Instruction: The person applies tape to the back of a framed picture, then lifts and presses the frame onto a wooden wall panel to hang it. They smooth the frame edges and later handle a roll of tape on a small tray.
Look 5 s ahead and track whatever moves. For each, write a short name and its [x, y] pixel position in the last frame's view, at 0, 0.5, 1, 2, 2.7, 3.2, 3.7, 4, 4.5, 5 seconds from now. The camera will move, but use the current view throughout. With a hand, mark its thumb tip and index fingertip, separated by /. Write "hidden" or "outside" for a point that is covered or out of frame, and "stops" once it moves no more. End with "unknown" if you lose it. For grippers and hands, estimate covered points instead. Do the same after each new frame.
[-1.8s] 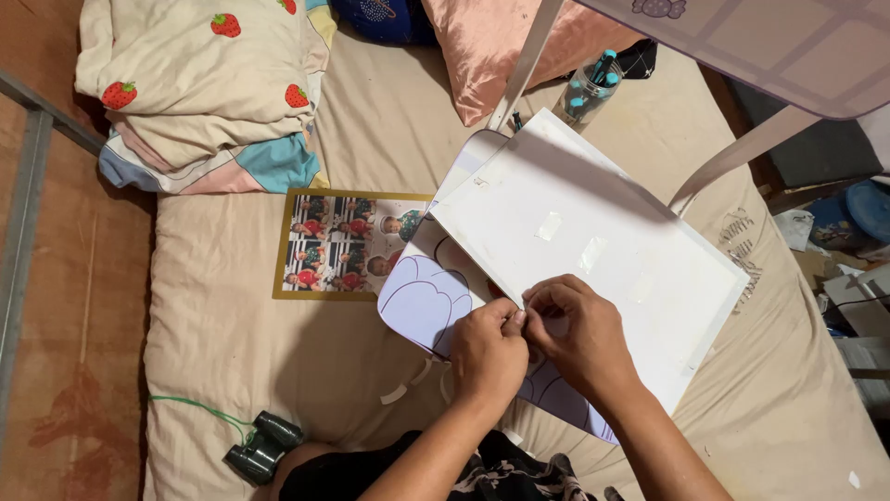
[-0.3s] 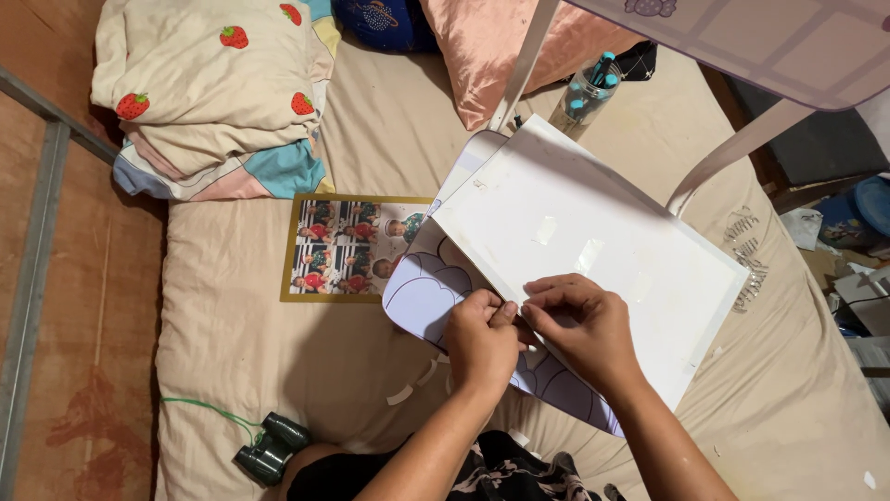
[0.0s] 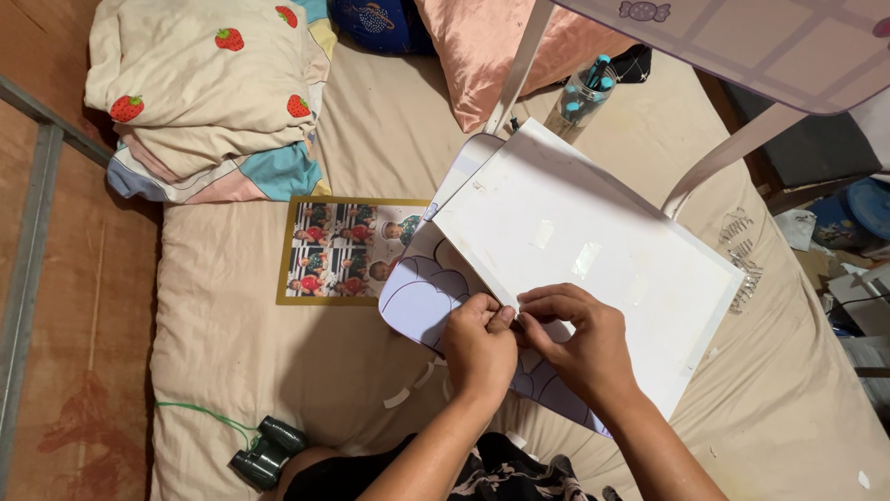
white-backed picture frame: [587, 271] [588, 274] [588, 271] [590, 271] [592, 276] [588, 279] [597, 287] [607, 295] [609, 291] [613, 291]
white tape backing strip: [517, 309] [520, 312] [521, 319] [526, 318] [571, 306] [757, 320] hidden hidden hidden hidden
left hand: [510, 306]/[510, 320] [513, 308]/[510, 322] [512, 309]/[514, 320] [510, 304]/[514, 321] [508, 296]/[513, 314] [519, 298]/[512, 313] [510, 307]/[507, 327] [541, 313]/[528, 301] [552, 310]/[551, 297] [529, 297]/[537, 298]
right hand: [525, 320]/[522, 310] [527, 316]/[527, 318] [524, 314]/[524, 312] [528, 306]/[524, 312] [589, 301]/[590, 299] [777, 316]/[789, 322] [744, 318]/[752, 299] [580, 293]/[581, 269] [546, 291]/[554, 280] [557, 278]/[555, 271]

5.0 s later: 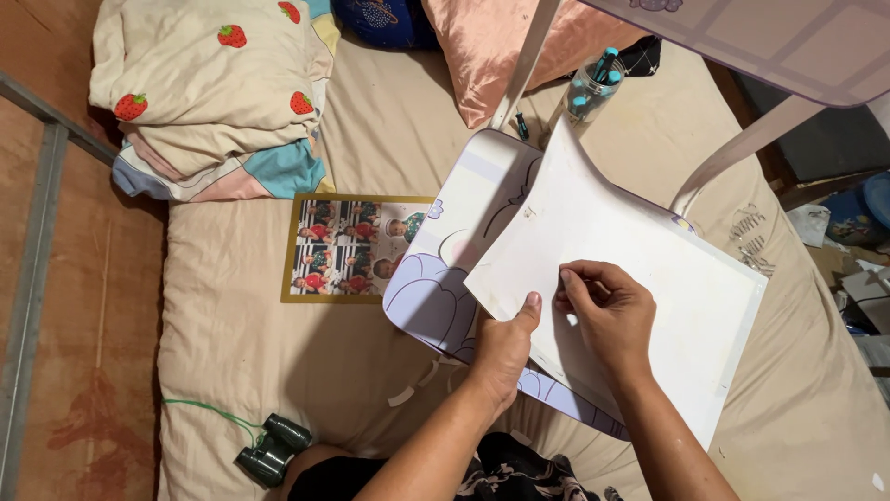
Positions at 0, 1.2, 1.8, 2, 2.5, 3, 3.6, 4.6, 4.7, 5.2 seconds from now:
white-backed picture frame: [623, 289] [619, 294] [615, 297] [615, 299] [608, 293] [608, 292] [610, 294] [608, 294] [609, 293] [598, 295]
left hand: [537, 295]/[545, 296] [520, 295]/[536, 306] [519, 298]/[536, 315] [517, 298]/[534, 315] [515, 289]/[537, 316] [515, 288]/[533, 302] [515, 286]/[535, 307] [509, 287]/[537, 300] [510, 287]/[536, 298] [495, 282]/[530, 295]

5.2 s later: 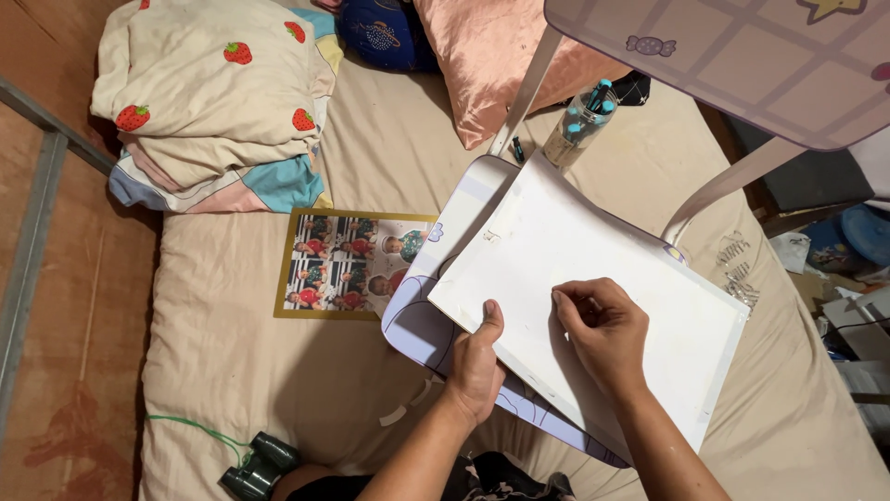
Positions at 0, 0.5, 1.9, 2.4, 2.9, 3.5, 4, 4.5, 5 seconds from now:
left hand: [492, 298]/[526, 311] [530, 322]/[530, 314] [519, 317]/[529, 318] [519, 318]/[529, 323] [516, 316]/[526, 314] [516, 316]/[529, 317] [513, 312]/[526, 320] stops

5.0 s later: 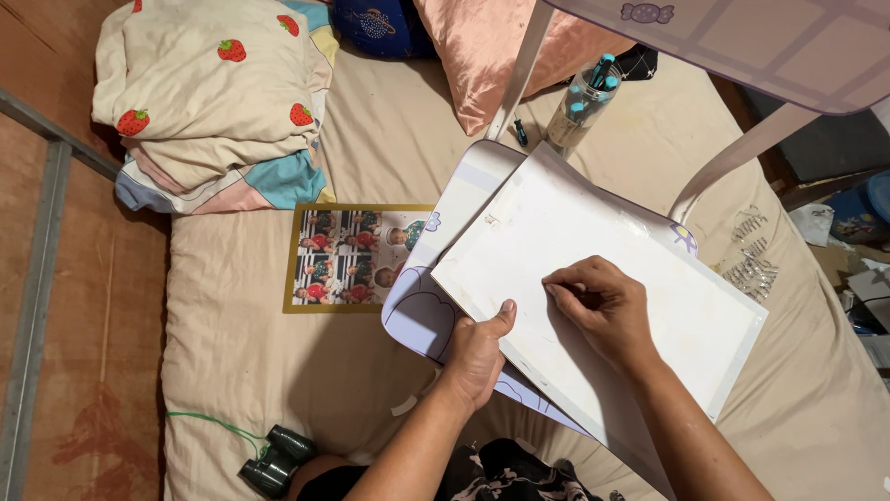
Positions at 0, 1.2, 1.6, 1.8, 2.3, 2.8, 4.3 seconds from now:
white-backed picture frame: [599, 309] [607, 311] [608, 311] [608, 311] [605, 314] [603, 310] [575, 296]
left hand: [512, 302]/[526, 307] [534, 329]/[538, 321] [535, 330]/[537, 320] [534, 330]/[538, 326] [534, 323]/[542, 324] [531, 315]/[539, 317] [517, 312]/[546, 298]
right hand: [553, 290]/[548, 283] [559, 288]/[556, 285] [559, 287]/[557, 284] [558, 284]/[557, 283] [561, 276]/[560, 281] [568, 276]/[565, 270] [589, 326]/[591, 297]

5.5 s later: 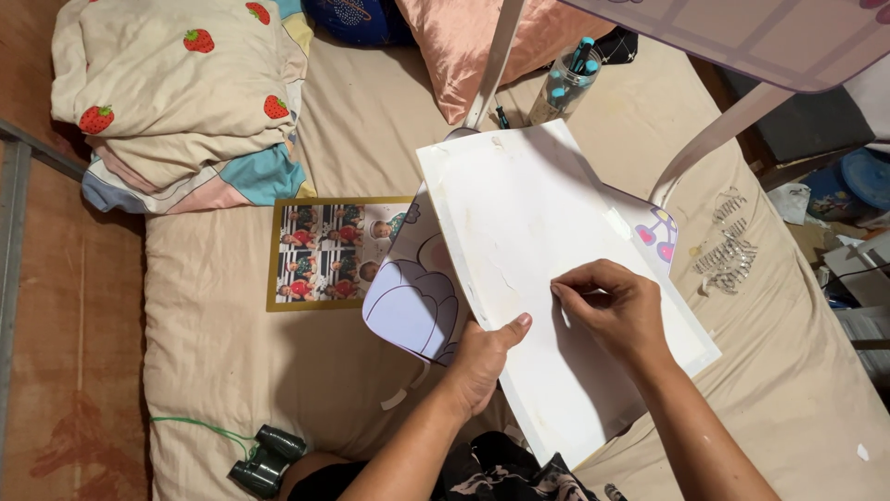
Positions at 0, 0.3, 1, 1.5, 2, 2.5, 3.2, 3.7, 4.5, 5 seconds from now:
white-backed picture frame: [563, 281] [559, 281] [559, 283] [561, 286] [560, 284] [551, 282] [530, 265] stops
left hand: [530, 316]/[534, 308] [527, 317]/[531, 308] [528, 318]/[532, 314] [528, 317]/[533, 308] [527, 315]/[534, 309] [518, 305]/[513, 305] [530, 330]/[540, 327] [527, 335]/[536, 333] [526, 340]/[531, 344] [524, 338]/[529, 344]
right hand: [560, 290]/[560, 283] [555, 288]/[555, 282] [558, 294]/[558, 285] [563, 287]/[565, 286] [556, 289]/[560, 282] [715, 245]/[720, 251] [585, 306]/[584, 293] [572, 296]/[572, 291] [568, 298]/[570, 294] [565, 301]/[569, 294]

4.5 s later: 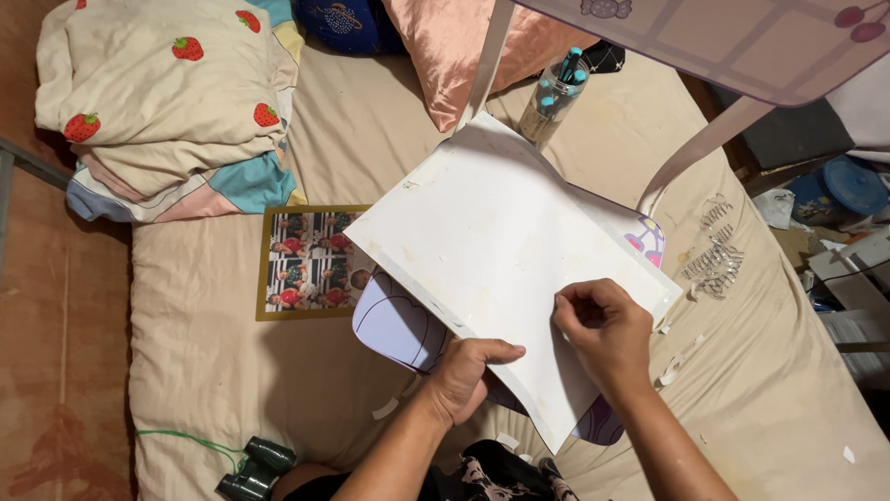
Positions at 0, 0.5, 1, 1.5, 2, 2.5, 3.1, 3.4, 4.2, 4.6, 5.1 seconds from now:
right hand: [561, 303]/[562, 299] [557, 307]/[561, 299] [567, 303]/[575, 301] [565, 305]/[561, 297] [591, 274]/[585, 273] [562, 305]/[568, 301] [560, 302]/[566, 300] [557, 305]/[565, 304] [564, 307]/[563, 301] [560, 309]/[567, 304] [583, 290]/[582, 292]

